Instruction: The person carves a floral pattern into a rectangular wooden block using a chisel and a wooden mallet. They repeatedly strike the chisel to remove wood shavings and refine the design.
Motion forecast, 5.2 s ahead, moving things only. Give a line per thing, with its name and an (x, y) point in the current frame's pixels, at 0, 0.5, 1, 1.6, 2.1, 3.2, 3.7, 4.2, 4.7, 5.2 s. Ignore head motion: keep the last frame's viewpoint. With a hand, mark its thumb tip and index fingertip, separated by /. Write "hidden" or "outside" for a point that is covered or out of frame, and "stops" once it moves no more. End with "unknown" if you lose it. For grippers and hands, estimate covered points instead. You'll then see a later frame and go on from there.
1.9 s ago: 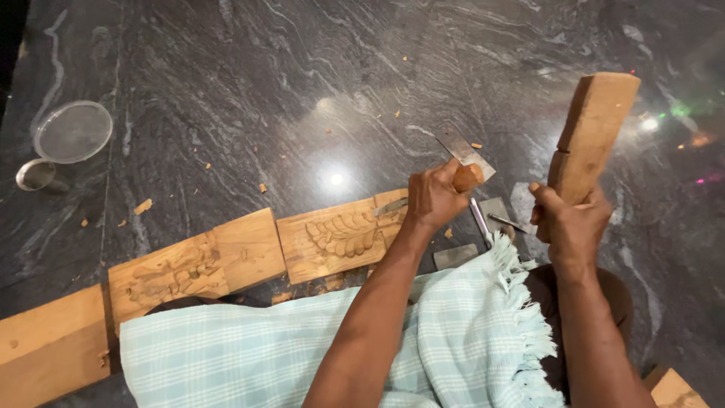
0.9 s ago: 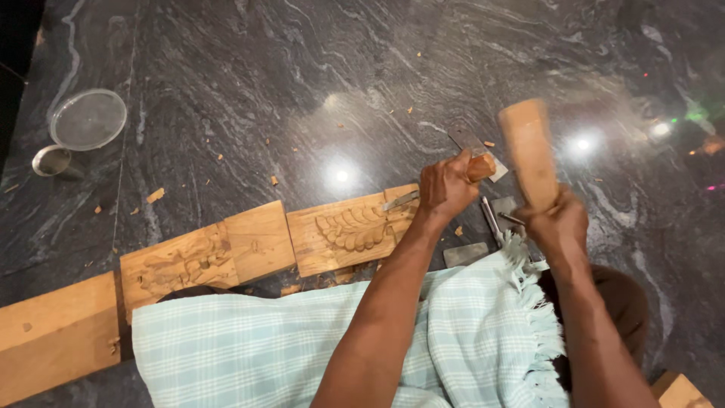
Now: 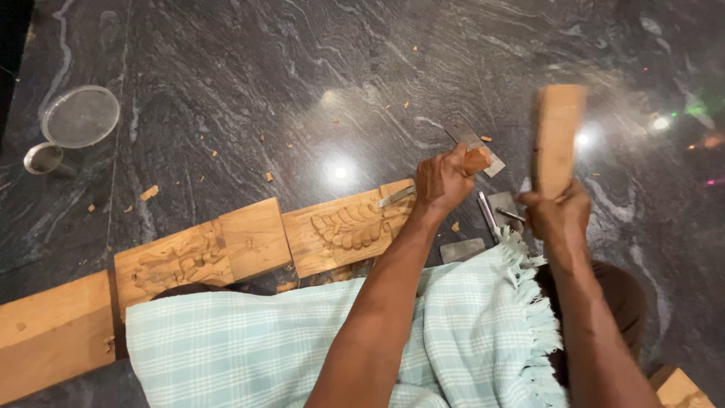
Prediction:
wooden mallet: (557, 144) (563, 141) (566, 138) (566, 133) (519, 147) (498, 164) (497, 161) (557, 133) (559, 131) (582, 119)
wooden-handled chisel: (446, 176) (444, 177) (451, 195) (440, 177) (440, 179) (435, 183) (433, 184) (456, 183) (444, 170) (438, 167)
left hand: (464, 170)/(462, 158) (467, 172)/(466, 162) (482, 201)/(480, 183) (473, 168)/(460, 161) (466, 172)/(459, 159) (459, 175)/(458, 167) (462, 171)/(456, 168) (491, 178)/(487, 160) (479, 156)/(462, 147) (459, 146)/(452, 153)
right hand: (520, 203)/(532, 186) (525, 193)/(543, 184) (523, 183)/(540, 181) (524, 180)/(544, 177) (502, 199)/(522, 178) (498, 210)/(512, 194) (494, 205)/(513, 190) (517, 179)/(530, 179) (515, 178)/(535, 179) (523, 165)/(554, 157)

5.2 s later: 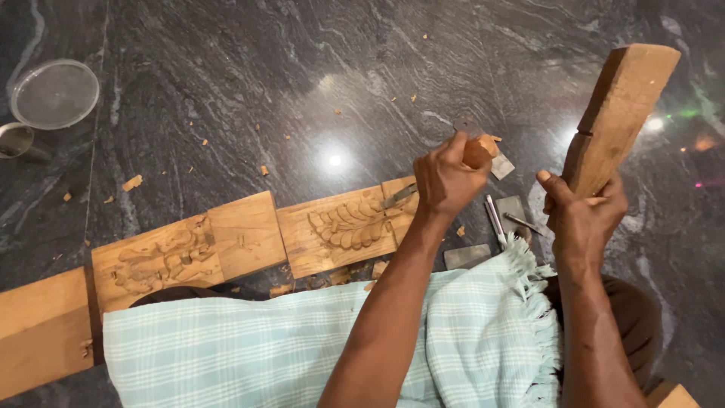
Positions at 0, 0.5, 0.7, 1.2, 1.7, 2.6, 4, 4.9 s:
wooden mallet: (612, 127) (570, 135) (604, 135) (555, 154) (555, 156) (564, 154) (595, 141) (520, 122)
wooden-handled chisel: (451, 169) (456, 179) (456, 181) (455, 184) (450, 186) (373, 152) (449, 176) (434, 157)
left hand: (475, 148)/(466, 155) (490, 169)/(483, 150) (484, 172)/(478, 160) (485, 182)/(480, 171) (481, 180)/(475, 174) (400, 146)/(402, 141) (482, 167)/(470, 157) (455, 145)/(448, 134)
right hand: (543, 172)/(576, 165) (522, 203)/(557, 171) (541, 196)/(561, 185) (524, 209)/(542, 195) (523, 212)/(539, 199) (527, 205)/(546, 193) (542, 190)/(564, 186) (505, 186)/(527, 155)

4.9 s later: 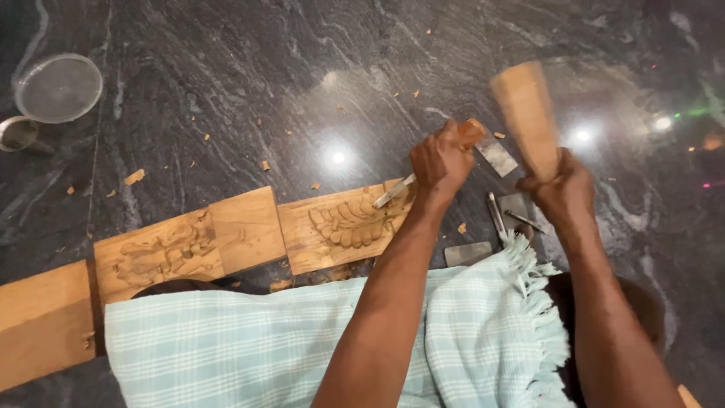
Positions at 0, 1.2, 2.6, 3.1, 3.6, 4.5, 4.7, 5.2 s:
wooden mallet: (529, 124) (579, 122) (512, 150) (494, 149) (478, 172) (463, 173) (455, 168) (454, 176)
wooden-handled chisel: (441, 156) (452, 172) (442, 169) (429, 156) (270, 179) (284, 189) (294, 189) (335, 202)
left hand: (463, 145)/(456, 134) (482, 168)/(475, 150) (471, 158)/(466, 146) (449, 148)/(442, 129) (305, 154)/(297, 155) (323, 173)/(312, 159) (331, 175)/(320, 158) (343, 205)/(340, 181)
right hand: (512, 187)/(535, 157) (558, 162)/(562, 160) (514, 197)/(535, 174) (493, 202)/(518, 167) (471, 213)/(491, 198) (462, 216)/(485, 200) (453, 205)/(470, 188) (582, 180)/(584, 184)

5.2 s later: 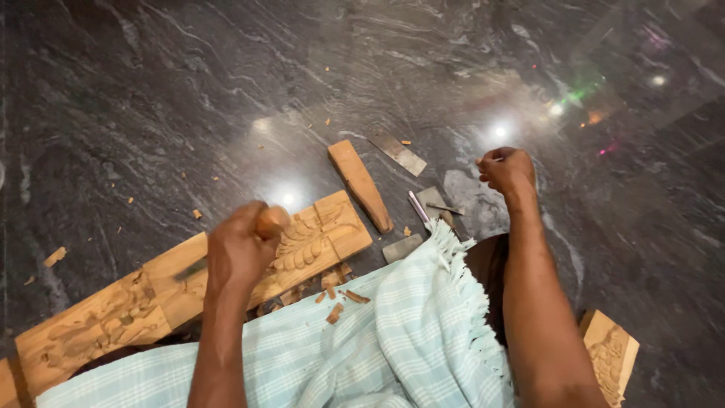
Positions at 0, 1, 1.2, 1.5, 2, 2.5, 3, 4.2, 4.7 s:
wooden-handled chisel: (262, 227) (207, 278) (202, 283) (191, 283) (199, 278) stops
thin dark metal chisel: hidden hidden hidden hidden (422, 163) (419, 188) (419, 188) (396, 143) (276, 227)
left hand: (272, 229)/(264, 208) (251, 278)/(234, 247) (236, 267)/(217, 234) (230, 253)/(215, 217) (269, 238)/(267, 218) (263, 241)/(261, 220) (257, 237)/(255, 213) (283, 233)/(280, 207) (265, 210)/(273, 200)
right hand: (481, 160)/(484, 163) (433, 193)/(434, 189) (422, 199)/(427, 197) (420, 198)/(429, 196) (419, 153)/(425, 146) (435, 155)/(437, 152) (426, 169)/(434, 164) (401, 126)/(403, 125) (343, 189)/(344, 181)

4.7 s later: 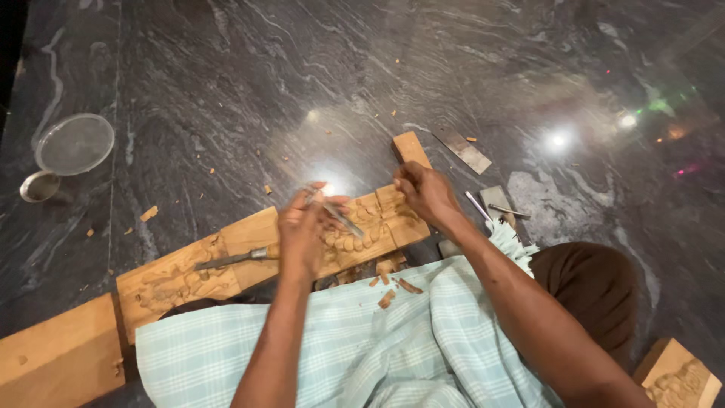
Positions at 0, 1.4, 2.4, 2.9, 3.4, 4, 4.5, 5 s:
wooden mallet: (415, 159) (415, 159) (415, 159) (415, 159) (415, 159) (431, 164) (431, 163) (468, 121)
thin dark metal chisel: (335, 212) (368, 155) (376, 146) (372, 156) (374, 164) (384, 159) (388, 161) (393, 166)
left hand: (324, 195)/(331, 186) (372, 192)/(378, 185) (395, 181)/(393, 183) (385, 180)/(390, 176) (377, 194)/(380, 191) (384, 200)/(387, 198) stops
right hand: (396, 182)/(397, 174) (449, 197)/(460, 184) (396, 202)/(405, 190) (413, 190)/(417, 179) (442, 194)/(457, 187) (431, 208)/(447, 188) (432, 209)/(447, 188) (462, 182)/(469, 161)

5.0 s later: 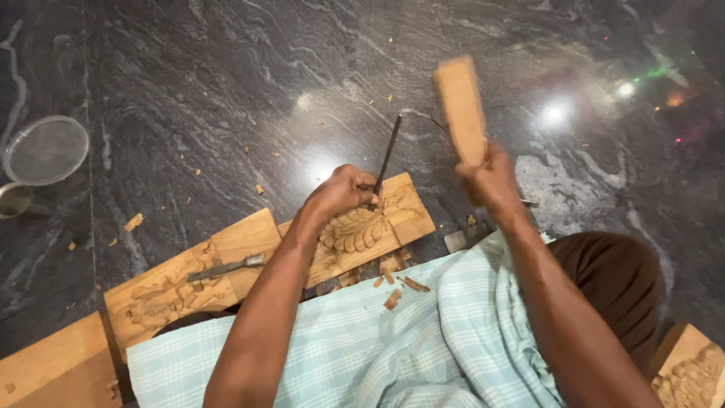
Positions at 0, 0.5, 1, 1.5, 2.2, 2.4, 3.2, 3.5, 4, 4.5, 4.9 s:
wooden mallet: (462, 113) (441, 89) (477, 66) (514, 80) (424, 128) (459, 101) (406, 161) (499, 126) (477, 144) (474, 139) (396, 134)
thin dark metal chisel: (386, 161) (391, 164) (392, 171) (402, 173) (390, 182) (388, 185) (386, 191) (353, 159) (366, 160) (369, 160) (380, 175)
right hand: (460, 172)/(467, 149) (473, 141)/(493, 106) (480, 130)/(511, 90) (484, 136)/(537, 112) (466, 160)/(487, 124) (478, 152)/(508, 116) (465, 175)/(480, 142) (478, 183)/(516, 154) (473, 198)/(504, 169) (472, 193)/(509, 162) (461, 162)/(463, 131)

